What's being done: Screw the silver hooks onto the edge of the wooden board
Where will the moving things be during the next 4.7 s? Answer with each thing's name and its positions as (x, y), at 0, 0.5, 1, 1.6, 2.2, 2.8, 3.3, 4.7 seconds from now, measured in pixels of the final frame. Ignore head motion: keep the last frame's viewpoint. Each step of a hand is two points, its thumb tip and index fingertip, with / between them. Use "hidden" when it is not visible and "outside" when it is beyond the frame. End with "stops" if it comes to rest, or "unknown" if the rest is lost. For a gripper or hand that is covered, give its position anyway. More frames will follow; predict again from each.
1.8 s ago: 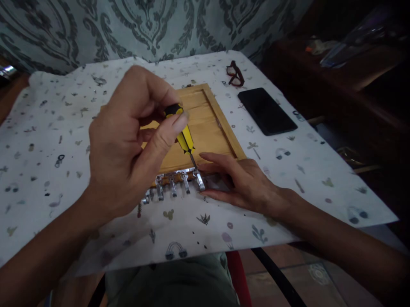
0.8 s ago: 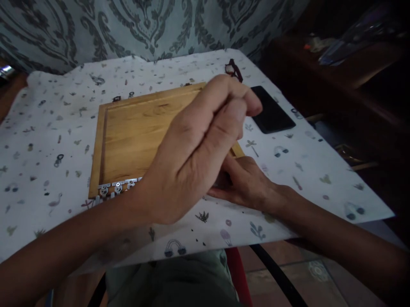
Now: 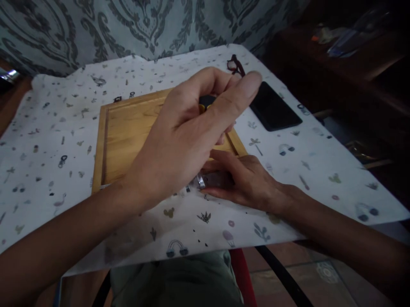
yellow and black screwdriver: (205, 105) (197, 104) (195, 104) (205, 106) (201, 102) (202, 102) (201, 100) hidden
left hand: (257, 75)/(238, 125) (259, 68)/(241, 125) (252, 72)/(256, 117) (264, 69)/(269, 117) (253, 59)/(255, 117) (262, 57)/(269, 102) (261, 61)/(242, 111) (286, 31)/(242, 120)

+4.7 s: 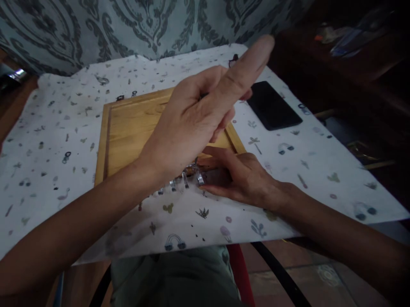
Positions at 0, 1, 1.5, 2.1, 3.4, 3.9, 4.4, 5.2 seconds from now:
yellow and black screwdriver: hidden (196, 100) (193, 155) (194, 159) (217, 114) (205, 102) (197, 97) (200, 101)
left hand: (277, 33)/(237, 117) (244, 53)/(236, 97) (247, 70)/(257, 94) (254, 55)/(273, 106) (270, 63)/(259, 116) (260, 61)/(253, 124) (245, 43)/(250, 90) (249, 63)/(253, 94)

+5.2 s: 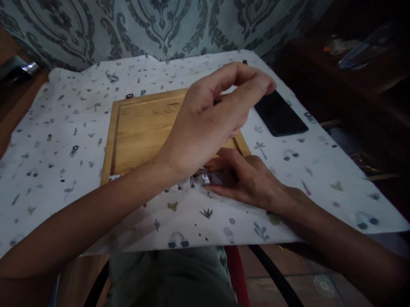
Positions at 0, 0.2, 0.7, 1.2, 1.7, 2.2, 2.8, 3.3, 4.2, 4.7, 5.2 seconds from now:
yellow and black screwdriver: (217, 102) (222, 101) (221, 108) hidden hidden hidden hidden hidden hidden hidden (204, 158)
left hand: (269, 69)/(272, 98) (281, 68)/(278, 102) (289, 59)/(271, 107) (264, 48)/(274, 98) (287, 24)/(270, 102) (283, 71)/(302, 110) (319, 91)/(298, 142) (291, 45)/(268, 114) (276, 56)/(268, 113) (290, 49)/(270, 112) (275, 68)/(266, 113)
right hand: (207, 183)/(204, 152) (207, 185)/(205, 149) (206, 182)/(205, 152) (207, 182)/(205, 150) (208, 183)/(205, 150) (206, 184)/(206, 157) (207, 181)/(210, 161) (206, 182)/(206, 154) stops

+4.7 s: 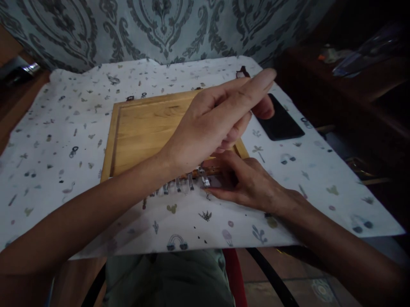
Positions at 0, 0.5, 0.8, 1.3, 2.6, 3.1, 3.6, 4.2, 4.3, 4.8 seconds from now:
left hand: (286, 61)/(268, 119) (272, 77)/(264, 120) (268, 52)/(255, 118) (288, 58)/(266, 129) unknown

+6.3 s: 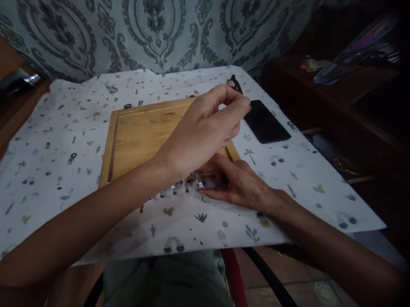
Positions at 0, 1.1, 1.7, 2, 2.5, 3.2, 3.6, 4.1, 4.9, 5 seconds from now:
yellow and black screwdriver: hidden (214, 125) (214, 124) (211, 127) (217, 131) (205, 120) (202, 124) (207, 125) hidden hidden
left hand: (249, 96)/(241, 115) (275, 86)/(248, 133) (230, 127)/(238, 129) (227, 128)/(240, 125) (233, 138)/(240, 135) (237, 109)/(218, 139) (257, 102)/(221, 138) (260, 112)/(224, 143) (229, 112)/(225, 138) (229, 112)/(226, 138)
right hand: (198, 188)/(196, 160) (199, 189)/(198, 170) (199, 189)/(198, 167) (199, 188)/(197, 162) stops

